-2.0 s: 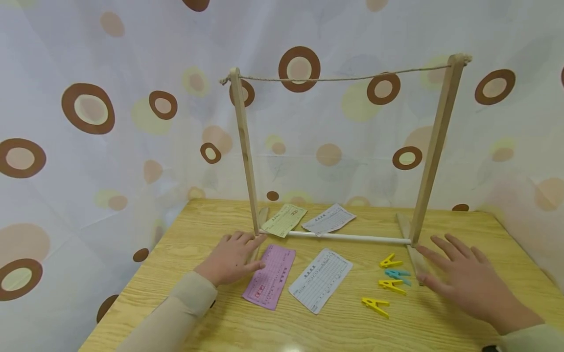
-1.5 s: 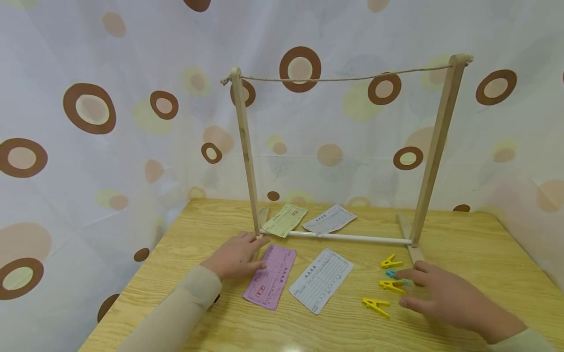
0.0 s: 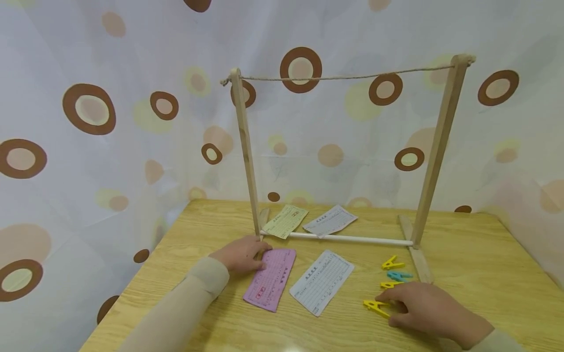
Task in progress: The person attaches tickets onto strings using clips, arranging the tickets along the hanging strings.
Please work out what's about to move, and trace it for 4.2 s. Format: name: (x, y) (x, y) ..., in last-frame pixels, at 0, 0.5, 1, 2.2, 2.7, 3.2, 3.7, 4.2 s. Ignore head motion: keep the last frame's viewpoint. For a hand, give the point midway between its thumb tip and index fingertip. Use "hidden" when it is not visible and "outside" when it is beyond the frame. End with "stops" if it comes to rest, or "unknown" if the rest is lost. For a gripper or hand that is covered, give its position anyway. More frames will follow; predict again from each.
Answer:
pink ticket: (271, 279) (271, 278) (272, 279) (305, 241) (335, 224) (363, 199) (385, 173) (404, 149)
yellow clip: (377, 307) (379, 308) (376, 304) (394, 251) (420, 214) (448, 157) (458, 93) (455, 49)
left hand: (276, 255) (271, 262) (271, 259) (297, 231) (323, 215) (349, 191) (366, 167) (382, 146)
right hand: (384, 307) (385, 307) (382, 302) (402, 250) (425, 215) (458, 154) (471, 83) (468, 43)

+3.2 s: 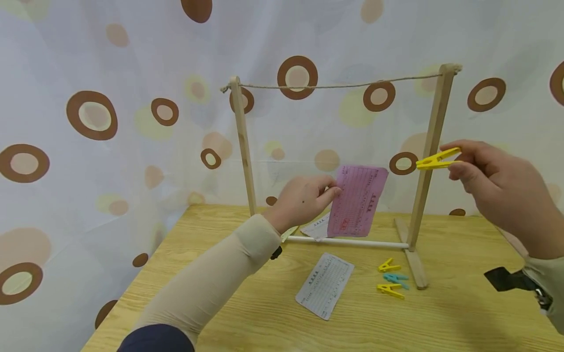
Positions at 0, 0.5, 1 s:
pink ticket: (357, 201) (377, 176) (395, 153)
yellow clip: (437, 160) (445, 100) (441, 59)
left hand: (344, 194) (360, 171) (375, 150)
right hand: (446, 158) (457, 90) (453, 54)

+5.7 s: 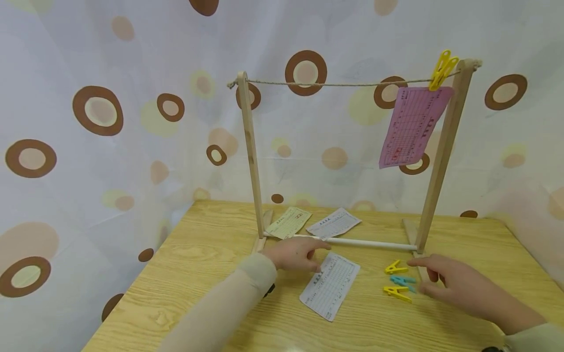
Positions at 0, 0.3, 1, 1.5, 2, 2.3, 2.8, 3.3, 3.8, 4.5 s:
white ticket: (330, 286) (330, 286) (330, 291) (326, 291) (325, 291) (323, 296) (331, 293) (337, 285) (345, 272) (349, 226)
yellow clip: (397, 292) (397, 292) (400, 296) (401, 298) (403, 299) (403, 296) (403, 281) (398, 262) (398, 236) (407, 185)
left hand: (331, 255) (333, 259) (333, 263) (321, 270) (320, 270) (321, 272) (325, 264) (326, 259) (335, 251) (337, 210)
right hand: (412, 271) (405, 286) (403, 297) (405, 299) (409, 299) (409, 295) (405, 278) (403, 257) (405, 233) (418, 185)

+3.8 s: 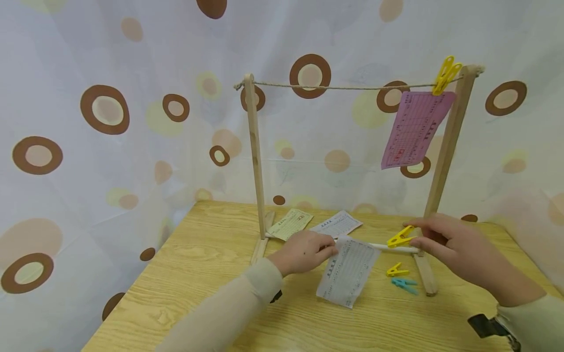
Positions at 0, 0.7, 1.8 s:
white ticket: (348, 272) (353, 226) (360, 159)
yellow clip: (401, 237) (411, 186) (399, 87)
left hand: (338, 252) (340, 211) (343, 151)
right hand: (408, 234) (421, 187) (412, 81)

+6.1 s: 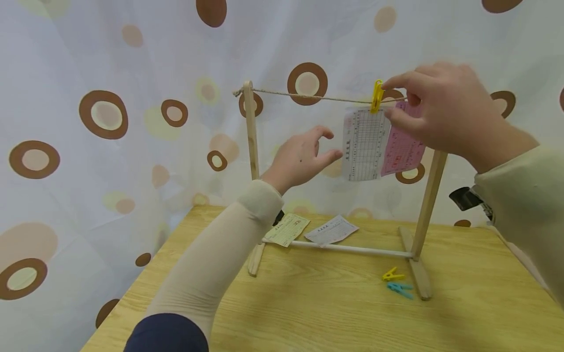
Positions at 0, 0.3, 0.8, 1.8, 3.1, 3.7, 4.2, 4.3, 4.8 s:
pale yellow ticket: (287, 230) (287, 230) (287, 230) (287, 230) (293, 225) (295, 229) (299, 238) (300, 240) (299, 246)
left hand: (342, 147) (339, 156) (322, 181) (297, 232) (294, 239) (296, 241) (303, 259) (306, 262) (307, 255)
right hand: (390, 103) (392, 120) (387, 167) (396, 239) (406, 275) (405, 283) stops

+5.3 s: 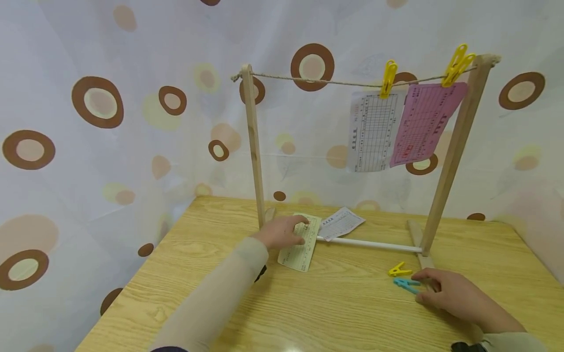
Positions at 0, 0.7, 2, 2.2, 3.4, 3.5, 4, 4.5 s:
pale yellow ticket: (300, 243) (300, 242) (301, 242) (302, 242) (305, 242) (305, 242) (305, 233) (306, 216)
blue clip: (407, 285) (408, 283) (416, 281) (421, 275) (414, 253) (411, 251) (403, 221) (391, 187)
left hand: (313, 230) (310, 216) (303, 223) (300, 220) (308, 218) (308, 218) (306, 212) (304, 197)
right hand: (412, 283) (413, 283) (420, 276) (418, 269) (415, 244) (413, 242) (406, 217) (395, 184)

